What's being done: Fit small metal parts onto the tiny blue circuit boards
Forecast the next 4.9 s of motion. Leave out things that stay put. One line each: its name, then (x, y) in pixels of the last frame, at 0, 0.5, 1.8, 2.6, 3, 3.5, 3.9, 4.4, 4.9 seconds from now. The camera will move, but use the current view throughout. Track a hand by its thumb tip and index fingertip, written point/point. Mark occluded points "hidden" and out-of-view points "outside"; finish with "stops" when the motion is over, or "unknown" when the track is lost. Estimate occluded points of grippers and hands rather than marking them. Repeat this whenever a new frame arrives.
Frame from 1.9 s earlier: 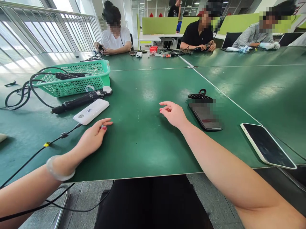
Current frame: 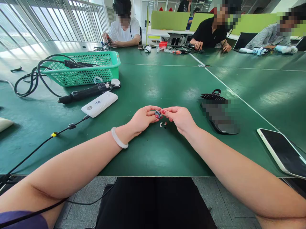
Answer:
small silver metal contact: (161, 125) (161, 125) (161, 125) (160, 125) (160, 115) hidden hidden hidden hidden
left hand: (161, 116)/(161, 110) (160, 114)/(162, 107) (162, 115)/(164, 109) (156, 111)/(156, 108) (159, 116)/(162, 112) (162, 118)/(165, 117) (161, 117)/(165, 117) (157, 114)/(158, 110) (162, 122)/(159, 116)
right hand: (159, 111)/(160, 111) (160, 110)/(161, 113) (158, 111)/(162, 115) (161, 123)/(161, 126) (163, 112)/(163, 116) (162, 113)/(158, 117) (163, 110)/(159, 112) (167, 121)/(166, 124) (164, 115)/(161, 119)

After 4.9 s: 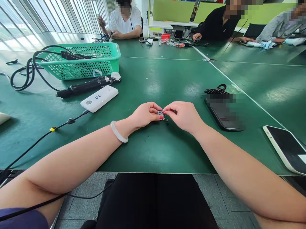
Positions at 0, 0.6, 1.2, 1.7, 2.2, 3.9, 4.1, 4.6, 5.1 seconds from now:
tiny blue circuit board: (161, 113) (156, 103) (159, 108) (160, 108) (158, 107) (157, 106) (156, 107) (158, 111) (158, 112)
small silver metal clip: (165, 119) (165, 119) (165, 119) (165, 119) (164, 119) (162, 116) (162, 116) (162, 116) (160, 111)
tiny black part: (168, 123) (168, 122) (164, 108) hidden hidden hidden hidden hidden hidden
left hand: (164, 117)/(162, 112) (156, 104)/(155, 102) (163, 112)/(157, 107) (164, 111)/(157, 108) (161, 107)/(157, 106) (159, 107)/(155, 104) (159, 109)/(155, 105) (161, 116)/(158, 109) (162, 117)/(158, 110)
right hand: (167, 111)/(163, 114) (168, 119)/(167, 118) (165, 108)/(165, 109) (165, 108)/(163, 110) (165, 118)/(165, 119) (170, 121)/(170, 124) (163, 113)/(163, 112) (165, 114)/(166, 118) (164, 110)/(162, 113)

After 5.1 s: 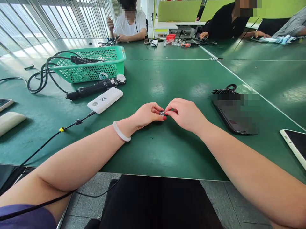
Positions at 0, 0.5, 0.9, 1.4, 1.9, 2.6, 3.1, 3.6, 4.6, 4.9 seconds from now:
tiny blue circuit board: (162, 113) (163, 114) (163, 113) (165, 108) (157, 107) (98, 117) (100, 121) (119, 117) (156, 108) (159, 111)
small silver metal clip: (164, 113) hidden hidden hidden hidden hidden hidden hidden (162, 120) (167, 113)
left hand: (166, 119)/(163, 112) (166, 119)/(163, 112) (166, 118)/(163, 111) (165, 117)/(165, 107) (161, 110)/(166, 107) (102, 121)/(101, 117) (106, 123)/(103, 121) (119, 115)/(118, 113) (158, 111)/(161, 105) (161, 116)/(163, 107)
right hand: (168, 111)/(167, 115) (169, 112)/(168, 116) (170, 112)/(167, 111) (169, 110)/(168, 109) (160, 111)/(163, 110) (171, 105)/(172, 103) (171, 105)/(171, 104) (173, 105)/(170, 106) (166, 118)/(164, 120) (165, 110)/(165, 111)

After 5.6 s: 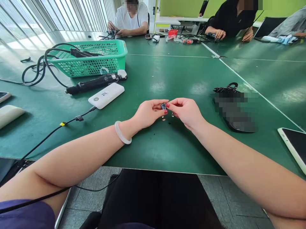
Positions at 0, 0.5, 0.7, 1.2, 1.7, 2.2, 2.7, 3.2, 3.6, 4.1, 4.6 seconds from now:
tiny blue circuit board: (164, 106) (163, 107) (163, 108) (157, 103) (157, 105) (159, 108) (158, 111) (159, 112) (156, 103) (160, 109) (163, 112)
left hand: (168, 112)/(169, 102) (166, 112)/(169, 100) (167, 113)/(169, 101) (160, 107)/(162, 101) (159, 106)/(161, 102) (162, 111)/(159, 106) (161, 116)/(158, 109) (164, 118)/(159, 111) (158, 105)/(155, 102) (161, 110)/(161, 108) (165, 111)/(165, 111)
right hand: (164, 105)/(167, 107) (164, 107)/(166, 109) (163, 107)/(166, 110) (173, 115)/(172, 115) (170, 110)/(165, 111) (171, 113)/(170, 116) (166, 113)/(164, 118) (162, 112)/(162, 114) (163, 117)/(163, 118) (170, 110)/(168, 115) (168, 108)/(164, 113)

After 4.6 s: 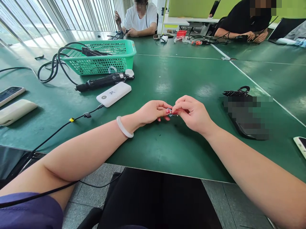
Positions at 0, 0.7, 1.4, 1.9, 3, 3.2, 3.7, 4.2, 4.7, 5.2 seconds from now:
tiny blue circuit board: (170, 113) (166, 108) (167, 110) (167, 110) (167, 108) (167, 107) (168, 108) stops
small silver metal clip: (175, 116) (174, 115) (178, 111) (170, 111) hidden hidden hidden hidden hidden hidden
tiny black part: (175, 125) (175, 125) (175, 125) (175, 125) (175, 125) (174, 124) (171, 108) hidden hidden hidden
left hand: (172, 112)/(173, 112) (169, 109)/(166, 107) (171, 115)/(166, 109) (170, 115)/(167, 109) (169, 109)/(166, 107) (170, 110)/(165, 106) (171, 110)/(166, 108) (172, 111)/(165, 108) (171, 112)/(166, 108) (172, 107)/(169, 107)
right hand: (176, 109)/(172, 114) (176, 114)/(176, 117) (183, 109)/(181, 114) (174, 108)/(171, 113) (177, 123)/(175, 120) (177, 121)/(175, 124) (176, 107)/(171, 109) (174, 107)/(168, 108) stops

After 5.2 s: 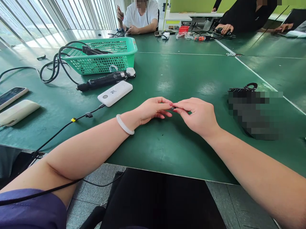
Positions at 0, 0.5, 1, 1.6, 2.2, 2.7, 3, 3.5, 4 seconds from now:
tiny blue circuit board: (172, 108) (171, 109) (172, 108) (171, 107) (169, 106) (116, 110) (111, 112) (111, 107) (174, 100)
left hand: (175, 106)/(172, 106) (173, 107)/(171, 107) (173, 104)/(171, 107) (165, 89)/(172, 104) (171, 108)/(176, 106) (122, 111)/(124, 108) (116, 115)/(116, 113) (118, 109)/(116, 105) (180, 102)/(179, 98)
right hand: (177, 108)/(170, 107) (176, 109)/(169, 108) (176, 109)/(171, 106) (175, 109)/(175, 98) (169, 111)/(168, 100) (183, 103)/(186, 90) (183, 103)/(184, 92) (182, 104)/(182, 94) (180, 111)/(174, 110)

